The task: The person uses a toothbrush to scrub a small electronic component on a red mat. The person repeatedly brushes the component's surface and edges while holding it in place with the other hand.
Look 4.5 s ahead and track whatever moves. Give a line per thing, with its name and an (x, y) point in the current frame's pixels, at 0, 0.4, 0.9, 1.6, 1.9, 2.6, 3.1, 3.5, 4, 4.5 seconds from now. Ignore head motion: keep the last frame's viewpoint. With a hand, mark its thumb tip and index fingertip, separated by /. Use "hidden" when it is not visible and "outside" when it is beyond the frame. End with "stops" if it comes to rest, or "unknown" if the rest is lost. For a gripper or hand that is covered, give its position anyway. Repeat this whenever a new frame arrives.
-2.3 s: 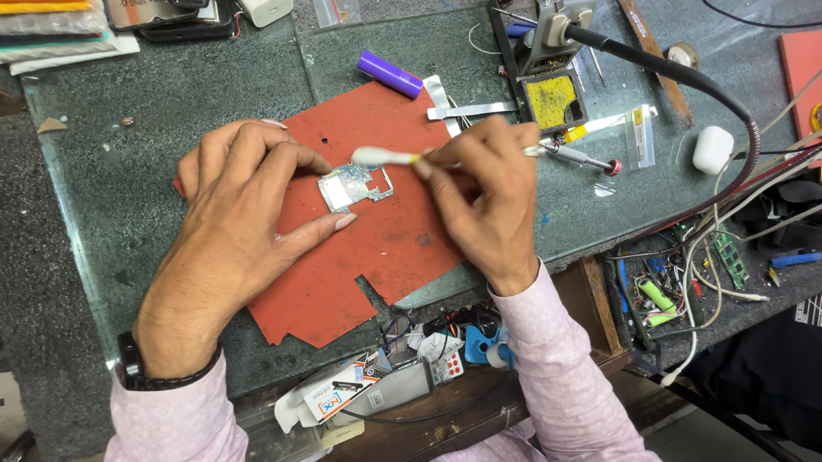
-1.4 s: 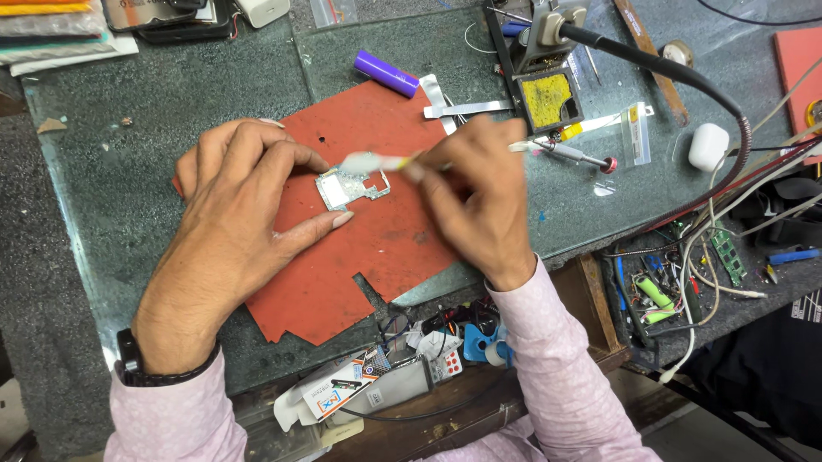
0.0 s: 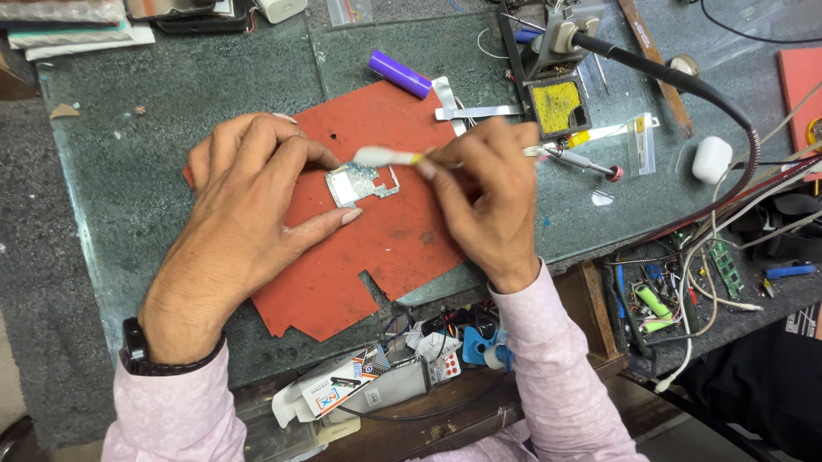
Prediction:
white toothbrush with yellow band: (430, 159) (420, 165) (454, 145) (427, 158) (414, 173) (407, 181) (428, 158) (404, 186) (433, 154) (416, 174)
left hand: (351, 224)/(327, 165) (352, 223)/(326, 166) (325, 202)/(333, 149) (316, 183)/(330, 146) (315, 183)/(329, 147) (316, 182)/(330, 144) stops
right hand: (427, 164)/(435, 161) (418, 173)/(429, 171) (443, 151)/(453, 132) (415, 177)/(419, 170) (407, 183)/(418, 178) (405, 191)/(410, 182) (425, 164)/(429, 156) (404, 197)/(412, 187) (434, 159)/(438, 155) (410, 184)/(412, 173)

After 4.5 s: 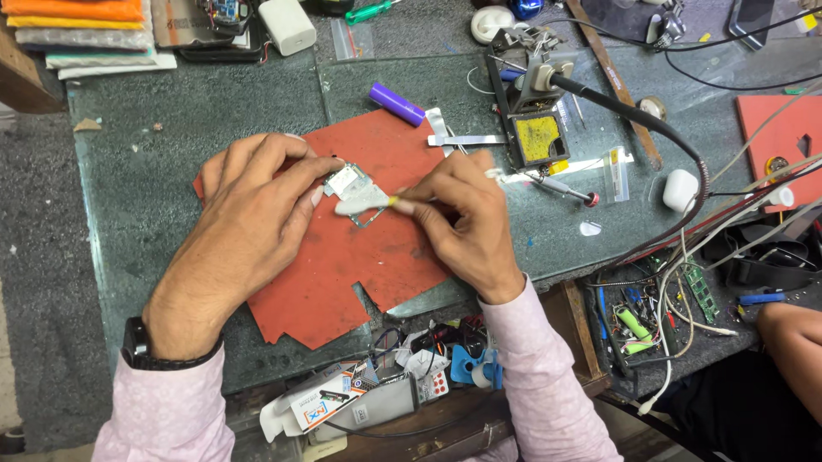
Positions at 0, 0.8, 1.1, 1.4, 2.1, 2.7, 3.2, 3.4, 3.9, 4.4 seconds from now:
white toothbrush with yellow band: (408, 198) (409, 199) (406, 198) (417, 188) (410, 198) (424, 183) (404, 199) (403, 199) (407, 195) (420, 186)
right hand: (403, 207)/(405, 197) (402, 208)/(410, 201) (400, 204)/(405, 195) (412, 193)/(417, 189) (403, 204)/(408, 195) (416, 187)/(422, 182) (406, 206)/(398, 195) (404, 207)/(398, 197) (406, 204)/(407, 198) (416, 193)/(413, 186)

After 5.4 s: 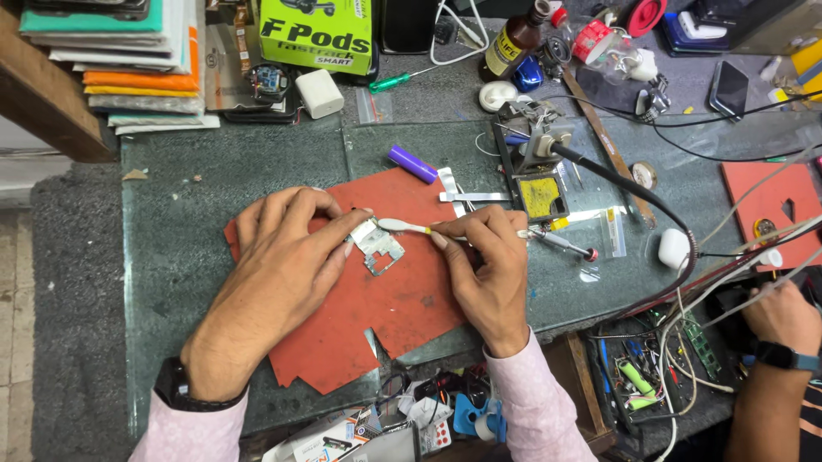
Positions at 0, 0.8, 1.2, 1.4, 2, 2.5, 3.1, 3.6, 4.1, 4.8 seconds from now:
white toothbrush with yellow band: (442, 232) (419, 251) (433, 241) (432, 241) (429, 245) (430, 246) (418, 246) (417, 251) (429, 241) (420, 259)
right hand: (441, 232)/(438, 227) (419, 260)/(417, 253) (430, 246)/(432, 239) (431, 246)/(430, 239) (425, 251)/(426, 247) (426, 252)/(424, 241) (417, 254)/(415, 244) (415, 258)/(415, 252) (429, 247)/(429, 241) (421, 260)/(421, 254)

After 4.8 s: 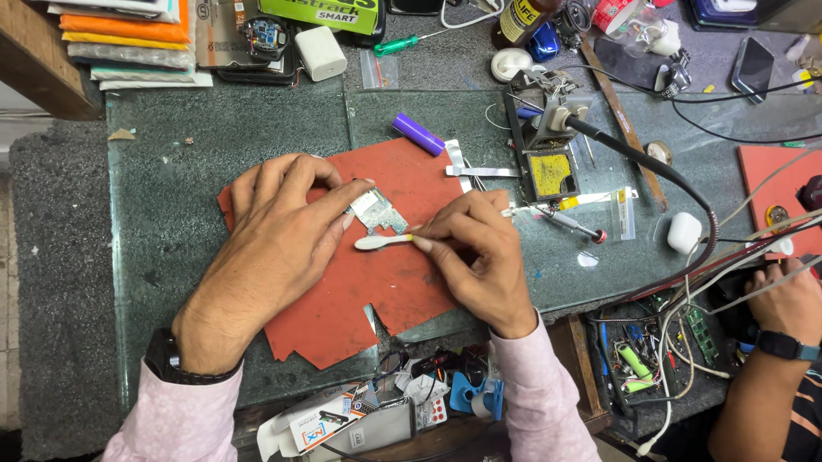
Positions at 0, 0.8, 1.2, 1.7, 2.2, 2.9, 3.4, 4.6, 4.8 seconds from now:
white toothbrush with yellow band: (424, 234) (444, 206) (441, 212) (427, 223) (424, 226) (425, 227) (440, 215) stops
right hand: (425, 234)/(425, 228) (443, 210)/(444, 206) (437, 218)/(440, 210) (428, 232)/(429, 225) (421, 231)/(422, 221) (421, 234)/(423, 224) (438, 219)/(437, 212) (441, 217)/(441, 207) (446, 214)/(444, 206)

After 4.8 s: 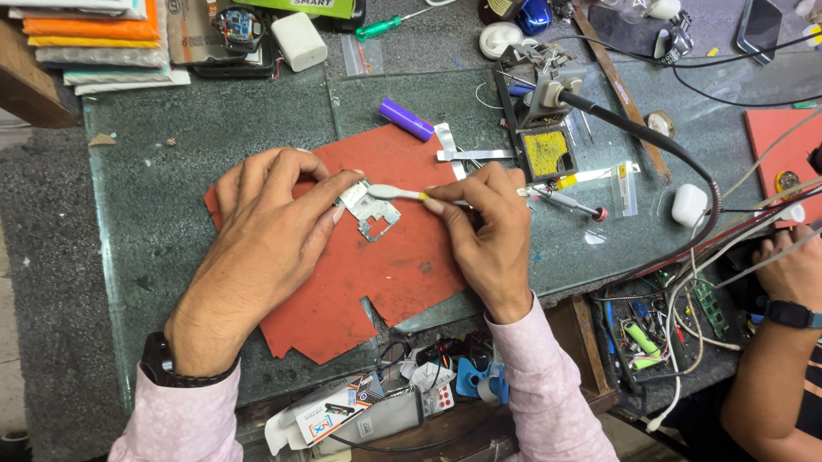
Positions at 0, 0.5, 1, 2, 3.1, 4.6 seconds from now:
white toothbrush with yellow band: (437, 198) (415, 222) (433, 201) (426, 211) (434, 211) (441, 201)
right hand: (437, 201)/(434, 193) (411, 231)/(411, 219) (436, 204)/(433, 196) (428, 217)/(425, 208) (431, 216)/(433, 210) (439, 202)/(443, 196)

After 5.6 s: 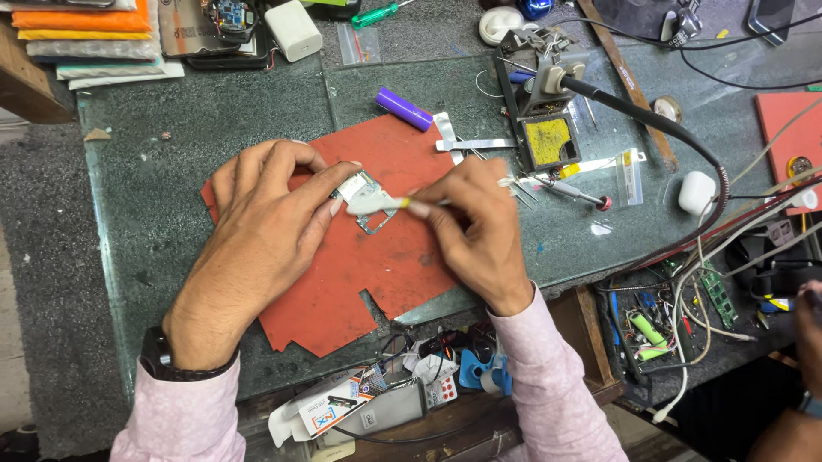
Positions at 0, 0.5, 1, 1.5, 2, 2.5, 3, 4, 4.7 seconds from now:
white toothbrush with yellow band: (420, 201) (429, 192) (417, 204) (441, 181) (475, 172) stops
left hand: (338, 210)/(351, 176) (333, 214)/(352, 176) (336, 209)/(350, 175) (329, 211)/(350, 173) (336, 213)/(339, 170) (347, 209)/(351, 175) (347, 213)/(350, 176) (349, 216)/(344, 193) (354, 235)/(346, 210)
right hand: (418, 206)/(416, 198) (429, 196)/(428, 188) (415, 209)/(416, 201) (444, 187)/(442, 178) (470, 174)/(478, 164) (472, 174)/(482, 164) (474, 176)/(482, 166) (474, 177)/(480, 166) (469, 178)/(474, 168)

